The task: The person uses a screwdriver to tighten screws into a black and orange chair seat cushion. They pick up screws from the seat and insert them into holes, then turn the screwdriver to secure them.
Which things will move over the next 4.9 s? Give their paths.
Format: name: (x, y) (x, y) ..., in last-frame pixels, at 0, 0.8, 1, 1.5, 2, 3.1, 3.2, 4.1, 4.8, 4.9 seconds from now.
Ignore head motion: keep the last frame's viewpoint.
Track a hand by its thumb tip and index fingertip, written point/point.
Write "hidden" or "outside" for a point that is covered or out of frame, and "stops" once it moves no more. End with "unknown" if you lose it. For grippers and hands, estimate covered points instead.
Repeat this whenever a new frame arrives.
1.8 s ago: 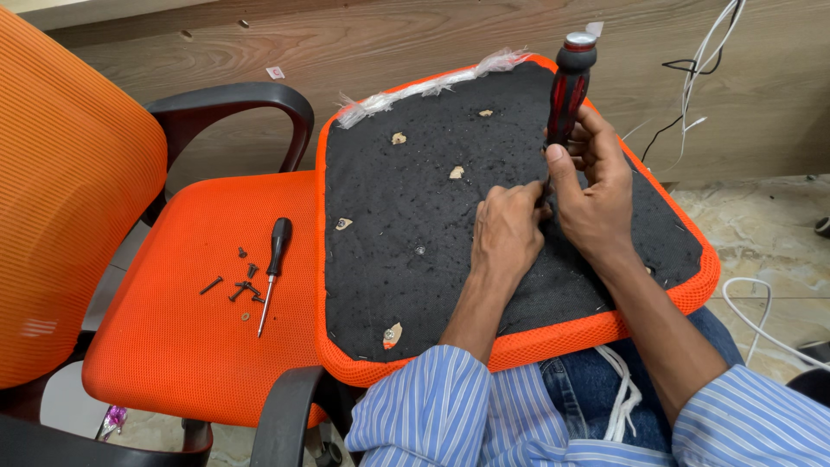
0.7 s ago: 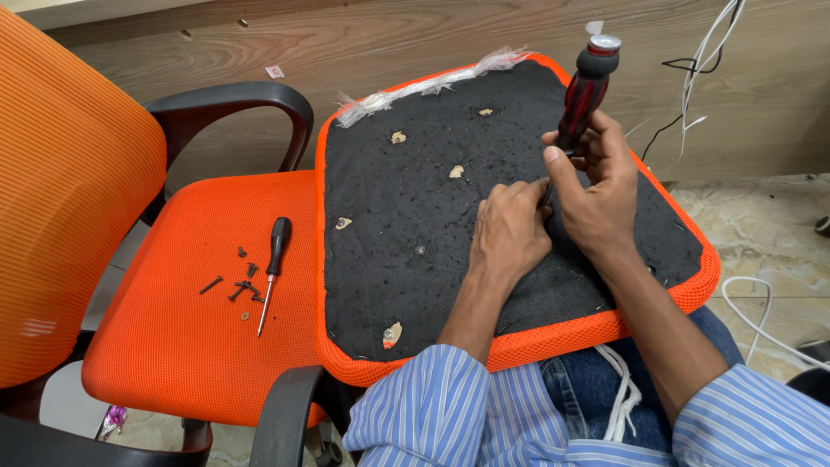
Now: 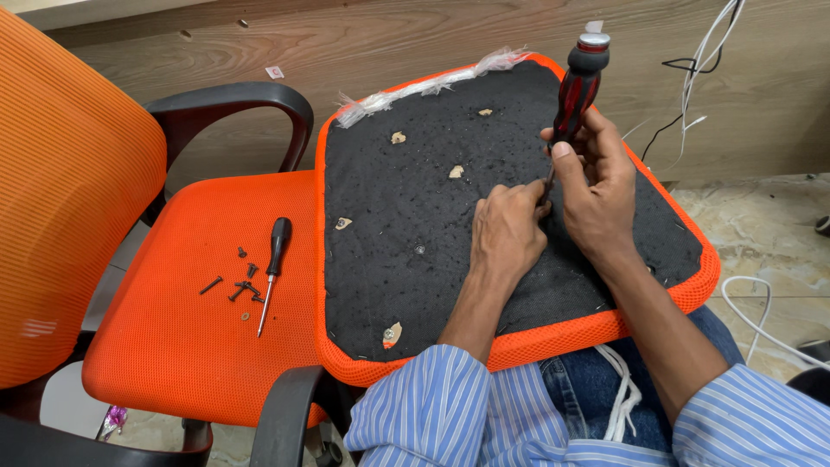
right hand: (558, 146)/(573, 103) (551, 151)/(569, 110) (538, 152)/(572, 117) (562, 148)/(569, 109) (543, 153)/(565, 121) (549, 154)/(556, 121) (540, 156)/(561, 125) (539, 155)/(566, 119) (544, 152)/(583, 114) (540, 154)/(577, 118)

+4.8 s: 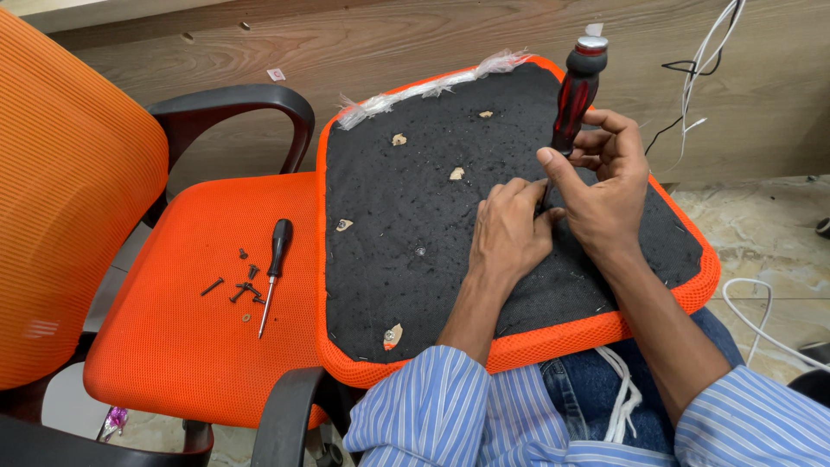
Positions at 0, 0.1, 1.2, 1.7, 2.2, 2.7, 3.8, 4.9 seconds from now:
red and black screwdriver: (571, 114) (574, 116) (573, 116) (579, 121) (579, 114) (593, 115) (589, 128) (581, 114)
left hand: (555, 214)/(546, 185) (551, 211)/(546, 188) (539, 209)/(545, 189) (550, 213)/(544, 194) (546, 213)/(545, 200) (549, 209)/(547, 186) (545, 211)/(543, 204) (535, 211)/(550, 174)
right hand: (544, 154)/(583, 115) (540, 156)/(576, 119) (554, 155)/(576, 117) (532, 164)/(584, 135) (561, 151)/(579, 108) (560, 147)/(590, 111) (551, 159)/(574, 119) (562, 154)/(578, 112)

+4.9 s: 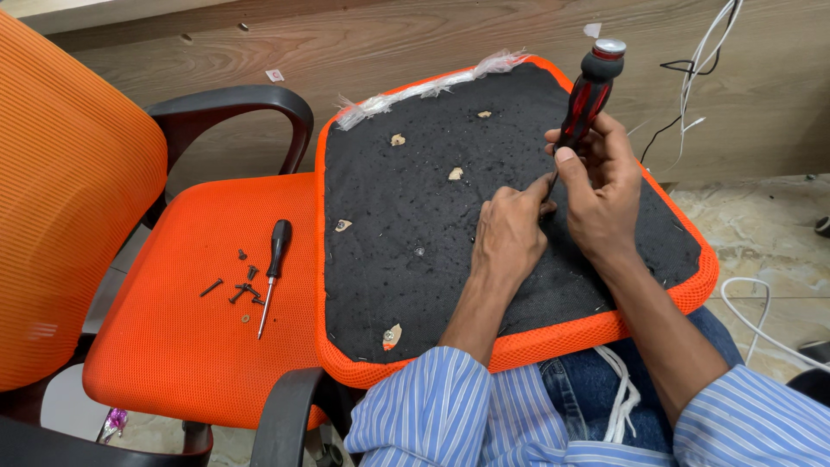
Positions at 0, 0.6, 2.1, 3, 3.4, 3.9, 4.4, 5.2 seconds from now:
red and black screwdriver: (581, 114) (593, 124) (571, 119) (561, 127) (573, 113) (591, 113) (591, 110) (579, 108)
left hand: (535, 212)/(550, 175) (535, 211)/(548, 188) (532, 208)/(541, 198) (531, 208)/(532, 209) (550, 209)/(541, 203) (551, 206)/(549, 189) (549, 211)/(547, 188) (549, 208)/(541, 196)
right hand: (562, 155)/(577, 113) (552, 158)/(574, 107) (540, 165)/(556, 116) (526, 170)/(552, 133) (552, 150)/(566, 108) (557, 147)/(574, 115) (551, 144)/(581, 106) (568, 150)/(578, 108)

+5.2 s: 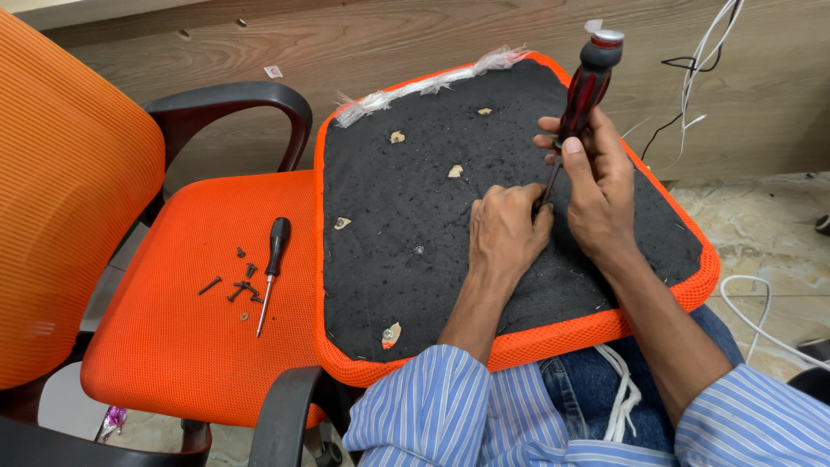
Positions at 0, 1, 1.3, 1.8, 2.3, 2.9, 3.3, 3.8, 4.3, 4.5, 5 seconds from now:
red and black screwdriver: (580, 106) (562, 109) (562, 118) (568, 110) (562, 112) (556, 113) (572, 124) (569, 113) (576, 111) (558, 116) (577, 111)
right hand: (568, 148)/(578, 106) (557, 146)/(571, 105) (532, 161)/(575, 118) (551, 149)/(571, 106) (565, 151)/(567, 107) (554, 155)/(556, 113) (530, 165)/(557, 132) (550, 154)/(565, 115) (568, 152)/(573, 105) (544, 157)/(563, 119) (567, 155)/(569, 106)

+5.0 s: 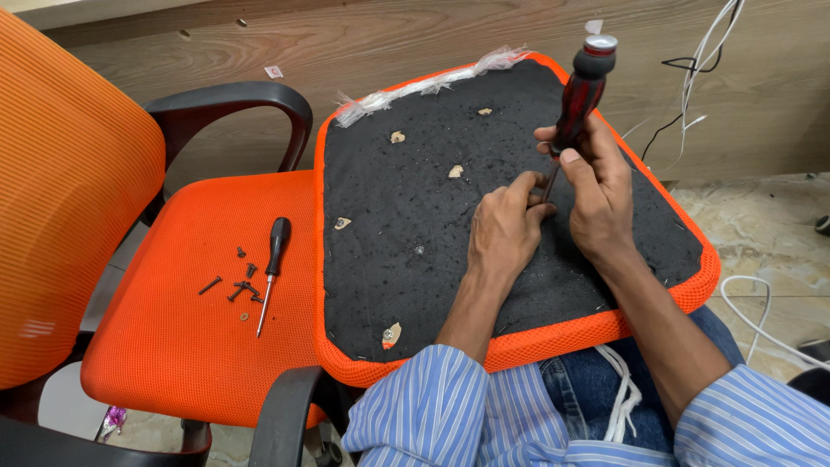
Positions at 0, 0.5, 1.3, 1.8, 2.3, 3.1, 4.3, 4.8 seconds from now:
red and black screwdriver: (575, 112) (583, 122) (578, 111) (598, 117) (564, 116) (563, 118) (573, 112) (581, 116)
left hand: (549, 206)/(543, 184) (538, 202)/(544, 187) (546, 210)/(545, 187) (539, 211)/(555, 181) (541, 207)/(539, 201) (543, 204)/(539, 193) (541, 209)/(543, 194) (541, 206)/(542, 184)
right hand: (565, 156)/(567, 107) (539, 158)/(565, 124) (546, 151)/(576, 118) (572, 160)/(582, 104) (533, 161)/(562, 118) (527, 165)/(563, 125) (562, 151)/(563, 110) (542, 154)/(564, 119)

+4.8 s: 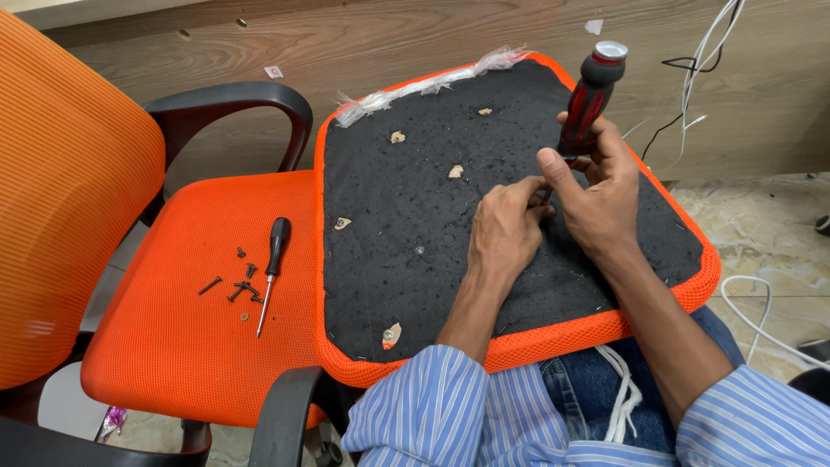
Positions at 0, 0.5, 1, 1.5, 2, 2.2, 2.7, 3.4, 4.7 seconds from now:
red and black screwdriver: (582, 117) (565, 113) (560, 109) (580, 113) (586, 115) (578, 115) (584, 118) (596, 123) (587, 121)
right hand: (544, 155)/(566, 119) (545, 152)/(570, 110) (559, 153)/(574, 112) (549, 154)/(576, 118) (583, 158)/(586, 106) (559, 159)/(589, 116) (565, 156)/(577, 108) (561, 157)/(572, 114) (539, 158)/(570, 124)

